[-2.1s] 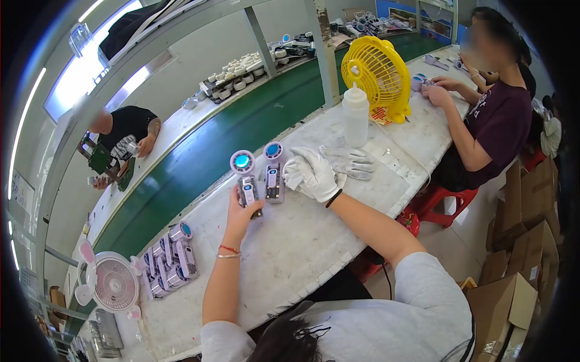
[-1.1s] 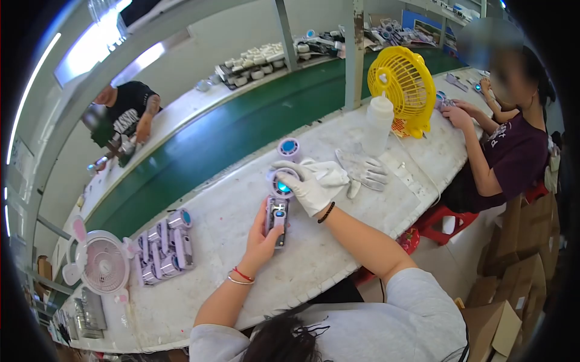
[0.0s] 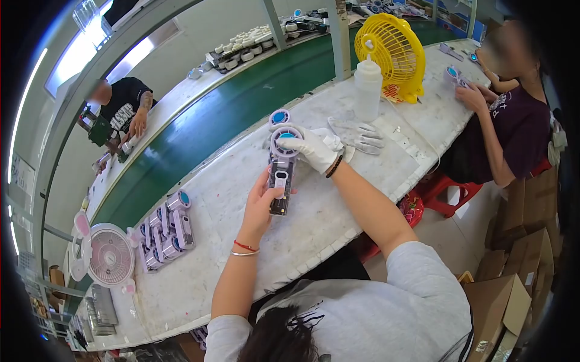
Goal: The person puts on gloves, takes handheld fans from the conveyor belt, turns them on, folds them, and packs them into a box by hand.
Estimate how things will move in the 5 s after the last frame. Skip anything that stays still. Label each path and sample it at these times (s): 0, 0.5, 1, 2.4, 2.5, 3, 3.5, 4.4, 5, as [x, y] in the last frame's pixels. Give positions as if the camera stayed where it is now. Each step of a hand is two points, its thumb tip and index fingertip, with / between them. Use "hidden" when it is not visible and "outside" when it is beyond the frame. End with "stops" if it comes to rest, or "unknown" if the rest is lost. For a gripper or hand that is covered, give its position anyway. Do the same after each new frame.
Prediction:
lilac handheld fan: [283, 167] [269, 163] [275, 168] [196, 212] [196, 212] [195, 205] [191, 220] stops
lilac handheld fan: [279, 120] [279, 120] [279, 120] [279, 120] [279, 120] [279, 120] [267, 138] [265, 155] [263, 156]
left hand: [279, 187]/[279, 164] [248, 178]/[271, 171] [249, 183]/[273, 178] [177, 198]/[186, 191] [187, 188]/[193, 186] [211, 212]/[209, 203] [227, 198]/[222, 190] [280, 182]/[280, 168] [282, 184]/[280, 168]
right hand: [282, 137]/[272, 133] [278, 140]/[273, 125] [286, 135]/[276, 136] [281, 138]/[278, 136] [283, 138]/[281, 136] [280, 134]/[283, 122] [265, 133]/[269, 114] [271, 137]/[269, 127] [269, 138]/[265, 129]

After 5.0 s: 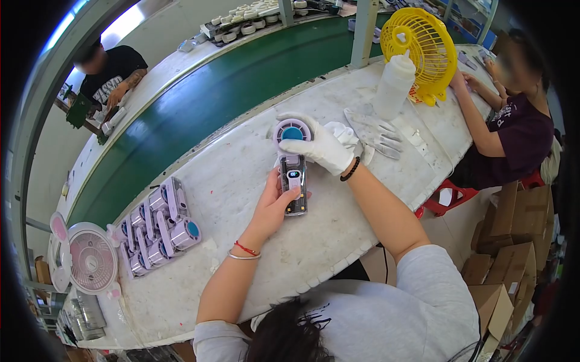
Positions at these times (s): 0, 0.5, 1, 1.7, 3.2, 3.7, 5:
lilac handheld fan: [293, 166] [295, 164] [277, 150] [286, 154] [300, 162] [192, 196] [195, 202]
left hand: [296, 189]/[292, 167] [293, 184]/[295, 165] [276, 181]/[258, 144] [278, 182]/[267, 156] [288, 178]/[296, 178] [211, 221]/[195, 206] [128, 243]/[122, 239]
right hand: [287, 132]/[279, 119] [291, 127]/[286, 115] [303, 130]/[287, 117] [309, 110]/[283, 118] [317, 116]/[303, 121] [305, 131]/[299, 129] [294, 154]/[292, 149]

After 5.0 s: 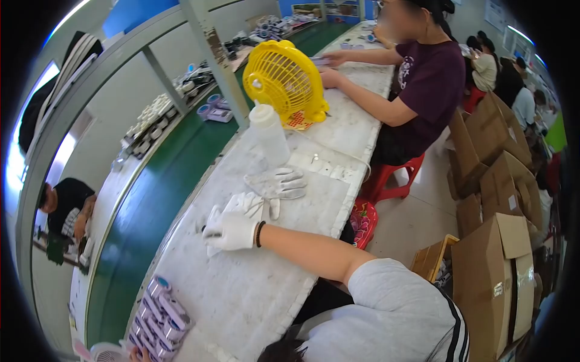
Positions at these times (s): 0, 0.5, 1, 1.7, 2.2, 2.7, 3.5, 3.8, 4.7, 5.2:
pair of lilac handheld fans: [145, 346] hidden hidden outside outside outside hidden hidden outside hidden

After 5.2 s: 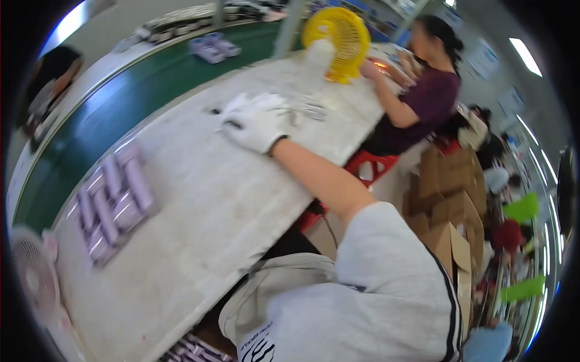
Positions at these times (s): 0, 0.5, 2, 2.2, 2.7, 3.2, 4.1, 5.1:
lilac handheld fan: [121, 199] [121, 199] [121, 199] [121, 199] [121, 199] [121, 199] [121, 199] outside
pair of lilac handheld fans: [96, 226] [96, 226] [89, 259] outside outside outside hidden outside
lilac handheld fan: [104, 206] [104, 206] [104, 206] [104, 206] [104, 206] [104, 206] [104, 206] outside

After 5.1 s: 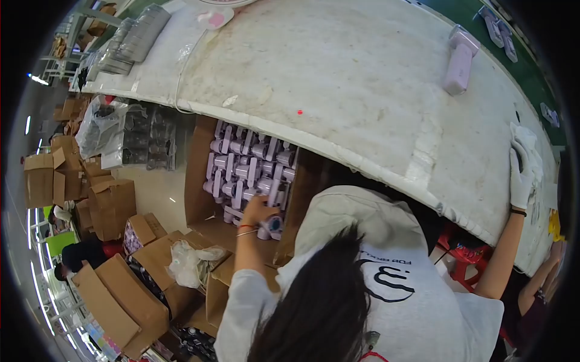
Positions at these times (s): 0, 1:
lilac handheld fan: [273, 210] [276, 188]
lilac handheld fan: [264, 196] [262, 184]
left hand: [276, 211]/[270, 204] [274, 185]/[260, 180]

